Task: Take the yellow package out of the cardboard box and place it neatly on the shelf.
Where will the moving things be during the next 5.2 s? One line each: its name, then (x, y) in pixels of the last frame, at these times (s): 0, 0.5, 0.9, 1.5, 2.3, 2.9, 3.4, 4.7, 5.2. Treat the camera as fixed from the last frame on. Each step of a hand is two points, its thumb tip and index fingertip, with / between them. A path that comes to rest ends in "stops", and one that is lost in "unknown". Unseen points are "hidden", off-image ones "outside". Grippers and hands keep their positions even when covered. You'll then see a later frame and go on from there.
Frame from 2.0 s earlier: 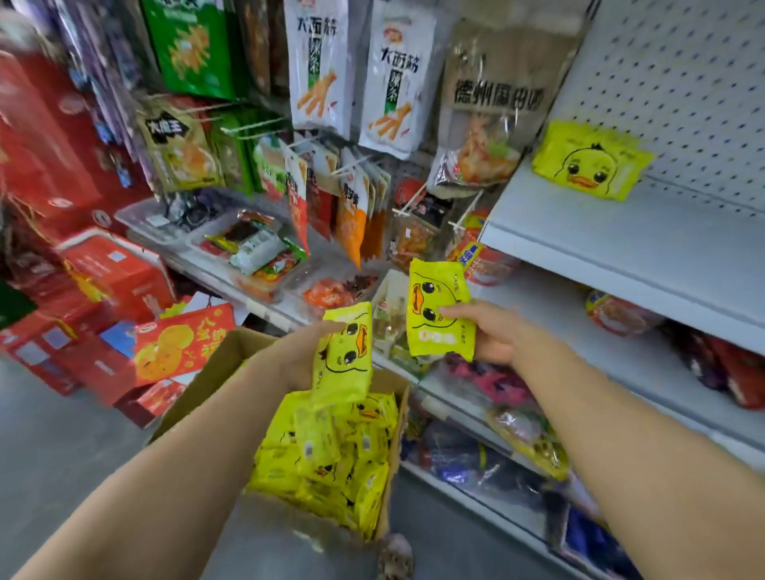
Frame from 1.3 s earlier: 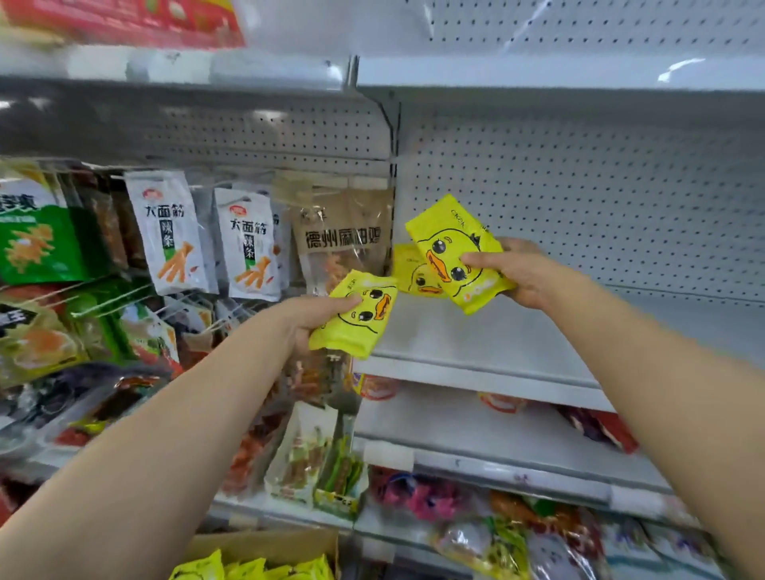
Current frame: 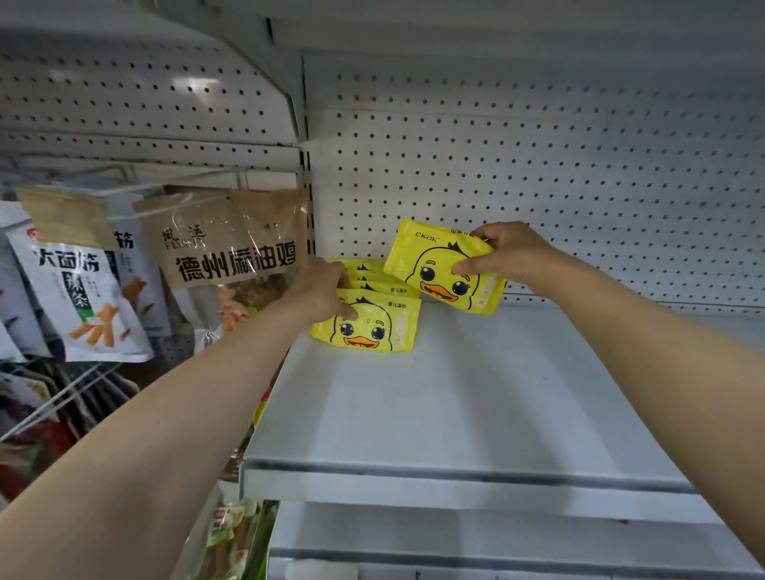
yellow duck package: (445, 268) (424, 290) (362, 334) (364, 338) (380, 309) stops
left hand: (358, 319)/(346, 288) (389, 261)/(375, 225) (365, 328)/(359, 290) (364, 328)/(352, 293) outside outside outside outside outside
right hand: (454, 271)/(459, 248) (426, 294)/(430, 267) (376, 330)/(379, 298) (384, 322)/(389, 290) (87, 413)/(109, 341) outside outside outside outside

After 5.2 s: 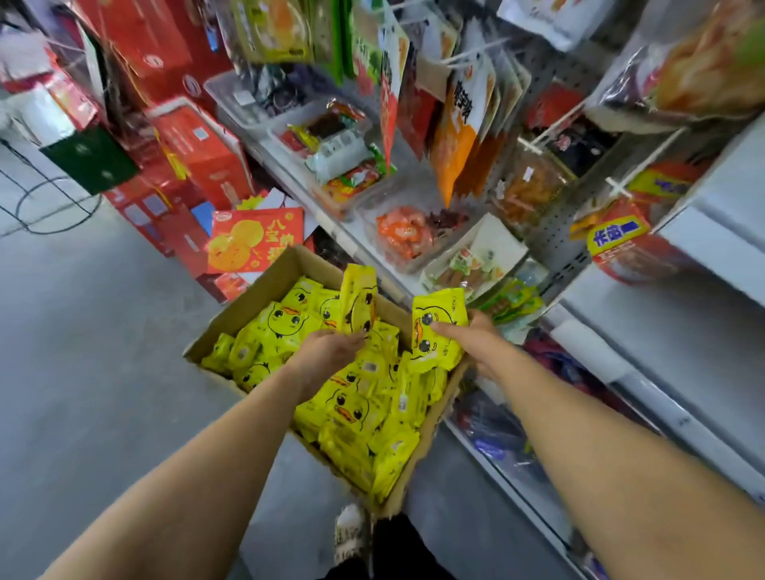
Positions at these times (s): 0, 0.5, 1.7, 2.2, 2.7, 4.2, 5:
yellow duck package: (357, 301) (393, 329) outside outside outside outside hidden
yellow duck package: (438, 328) (500, 315) outside outside outside outside outside
left hand: (367, 331)/(360, 340) (389, 332)/(384, 343) outside outside outside outside outside
right hand: (426, 328)/(438, 322) (498, 300)/(509, 290) outside outside outside outside outside

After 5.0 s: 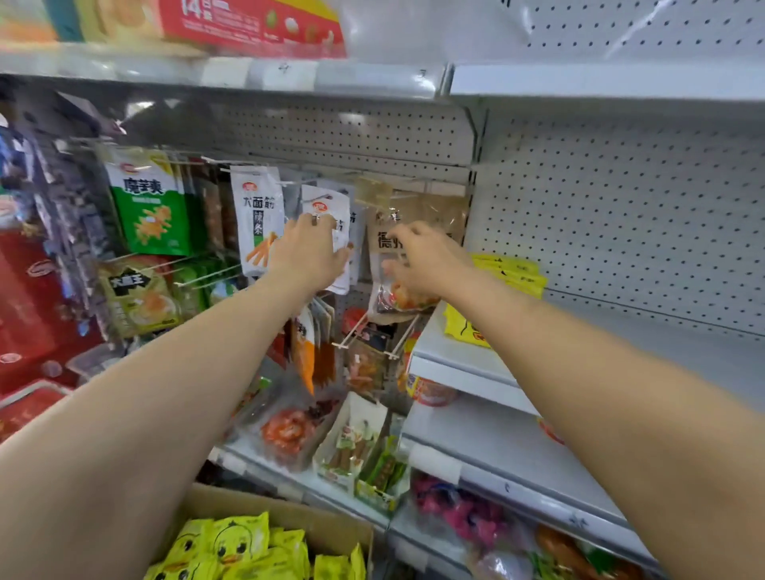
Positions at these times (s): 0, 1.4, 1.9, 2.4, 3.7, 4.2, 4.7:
yellow duck package: hidden outside outside outside (284, 407) (443, 309) (481, 334)
yellow duck package: hidden outside outside outside (358, 386) (520, 261) (568, 271)
left hand: (347, 245)/(328, 225) outside outside outside (264, 400)/(274, 400) (438, 311)/(435, 303) (486, 327)/(487, 303)
right hand: (384, 260)/(390, 233) (283, 549)/(288, 529) outside (340, 579)/outside (376, 361)/(358, 376) (512, 273)/(511, 265) (564, 281)/(571, 269)

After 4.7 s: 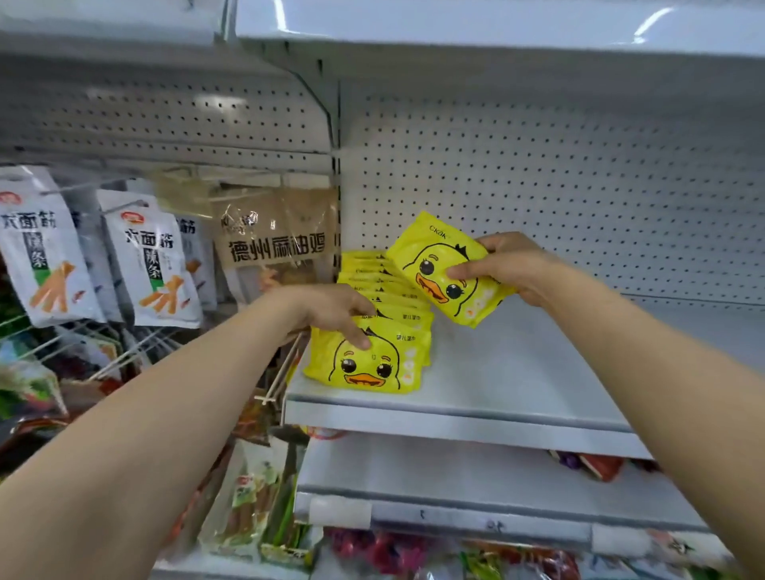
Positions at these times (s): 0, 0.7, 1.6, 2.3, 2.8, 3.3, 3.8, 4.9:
yellow duck package: (365, 358) (368, 355) (373, 337) stops
yellow duck package: (447, 269) (458, 285) (517, 288) (467, 287) (457, 282) (455, 280) (463, 274) (469, 271)
left hand: (372, 345)/(372, 312) (377, 341)/(370, 307) (480, 278)/(468, 240) (472, 278)/(463, 257) (455, 269)/(445, 252) (451, 267)/(437, 236) (440, 270)/(436, 239) outside/(51, 549)
right hand: (446, 279)/(452, 262) (457, 288)/(469, 261) (527, 285)/(524, 258) (488, 282)/(495, 269) (482, 277)/(488, 260) (483, 273)/(489, 245) (496, 254)/(499, 234) (228, 539)/(190, 459)

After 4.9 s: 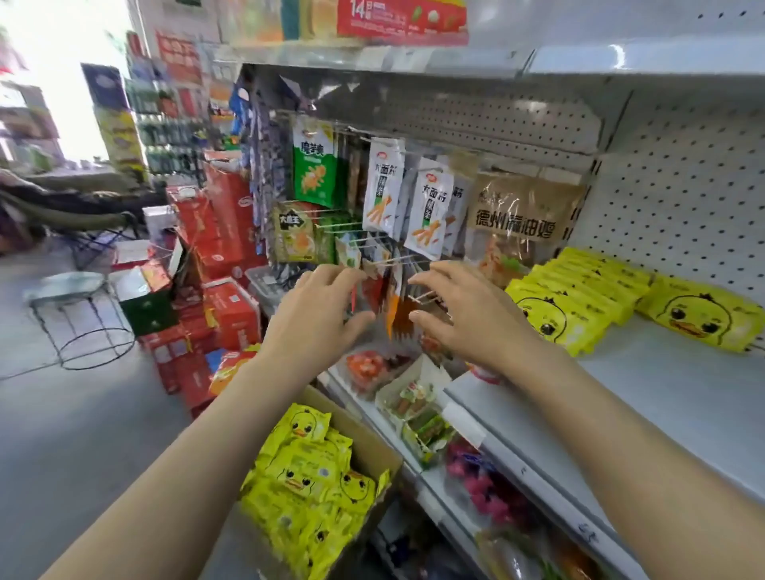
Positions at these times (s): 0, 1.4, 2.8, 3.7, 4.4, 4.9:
yellow duck package: hidden hidden (312, 471) (537, 332) (714, 347) (688, 325)
yellow duck package: hidden (342, 477) (342, 416) (650, 264) outside outside
left hand: (374, 313)/(364, 274) (291, 492)/(279, 481) (306, 445)/(292, 458) (551, 334)/(545, 334) (739, 345)/(721, 318) (694, 321)/(705, 297)
right hand: (411, 312)/(411, 278) (318, 465)/(325, 450) (332, 411)/(347, 418) (626, 266)/(620, 261) outside outside

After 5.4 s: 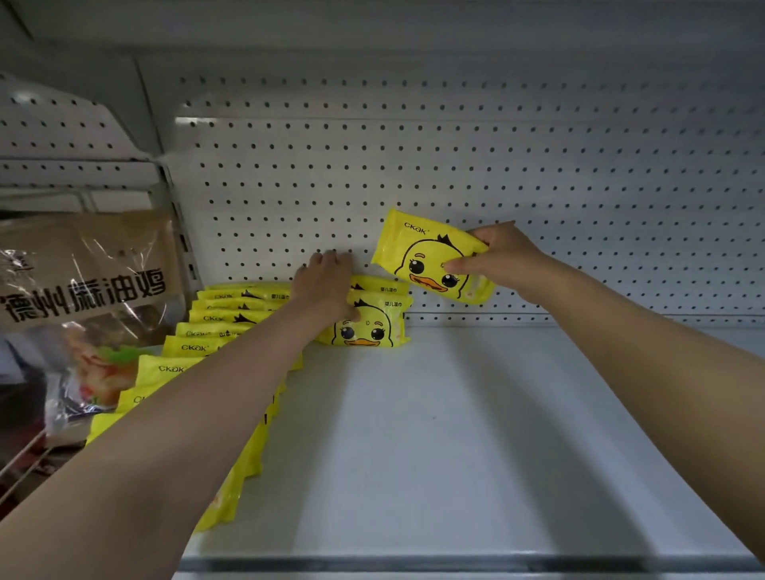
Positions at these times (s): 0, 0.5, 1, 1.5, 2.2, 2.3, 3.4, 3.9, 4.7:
yellow duck package: (365, 322) (353, 333) hidden hidden hidden hidden hidden hidden hidden
yellow duck package: (434, 258) (385, 303) (362, 327) (367, 335) (430, 399) (430, 399) hidden hidden hidden
left hand: (361, 314)/(344, 266) (363, 310)/(357, 279) (344, 319)/(334, 291) (335, 317)/(322, 277) outside outside outside outside outside
right hand: (445, 271)/(445, 253) (393, 304)/(396, 287) (377, 326)/(384, 292) (375, 318)/(383, 277) outside outside outside outside outside

